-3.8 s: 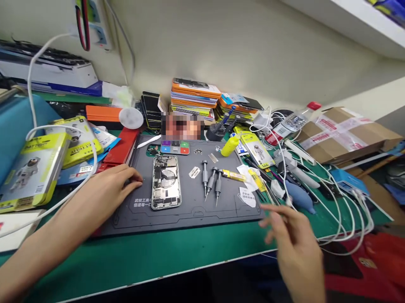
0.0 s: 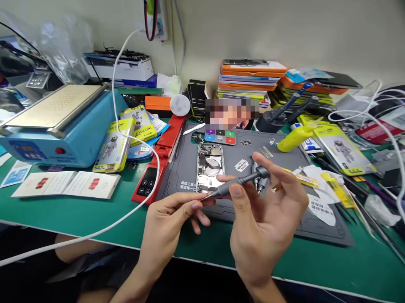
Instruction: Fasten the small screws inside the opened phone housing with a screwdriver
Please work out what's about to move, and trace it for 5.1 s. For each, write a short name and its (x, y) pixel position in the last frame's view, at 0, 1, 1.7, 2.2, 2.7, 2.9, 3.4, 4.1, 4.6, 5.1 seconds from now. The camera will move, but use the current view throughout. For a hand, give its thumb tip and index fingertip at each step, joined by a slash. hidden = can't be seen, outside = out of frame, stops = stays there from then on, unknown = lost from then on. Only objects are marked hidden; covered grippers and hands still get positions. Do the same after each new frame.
grey precision screwdriver: (234, 184) (244, 185) (242, 188) (241, 193) (287, 172) (261, 162) (245, 175) (242, 178) (236, 175) (237, 174)
white cigarette with orange filter: (277, 188) (276, 181) (278, 181) (280, 184) (378, 168) (344, 171) (288, 175) (284, 175) (268, 169) (269, 164)
left hand: (202, 196)/(206, 193) (209, 201)/(211, 196) (210, 207)/(214, 202) (214, 206)/(212, 208) unknown
right hand: (235, 185)/(270, 168) (243, 180)/(278, 158) (244, 182)/(274, 161) (246, 185)/(278, 166) (273, 173)/(333, 147) (255, 172)/(285, 142) (242, 182)/(255, 159) (245, 188)/(251, 163) (242, 184)/(239, 159) (241, 182)/(240, 155)

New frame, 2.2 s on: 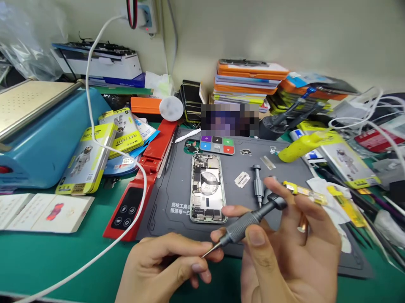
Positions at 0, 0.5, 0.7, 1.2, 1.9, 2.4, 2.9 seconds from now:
grey precision screwdriver: (246, 225) (312, 207) (272, 187) (248, 200) (244, 203) (239, 200) (240, 198)
white cigarette with orange filter: (303, 224) hidden outside (316, 214) (306, 209) (283, 199) (284, 191)
right hand: (254, 218)/(298, 197) (289, 204)/(395, 186) (262, 196)/(315, 171) (245, 206)/(269, 191) (249, 214)/(262, 193) (246, 210)/(246, 186) (244, 207)/(247, 180)

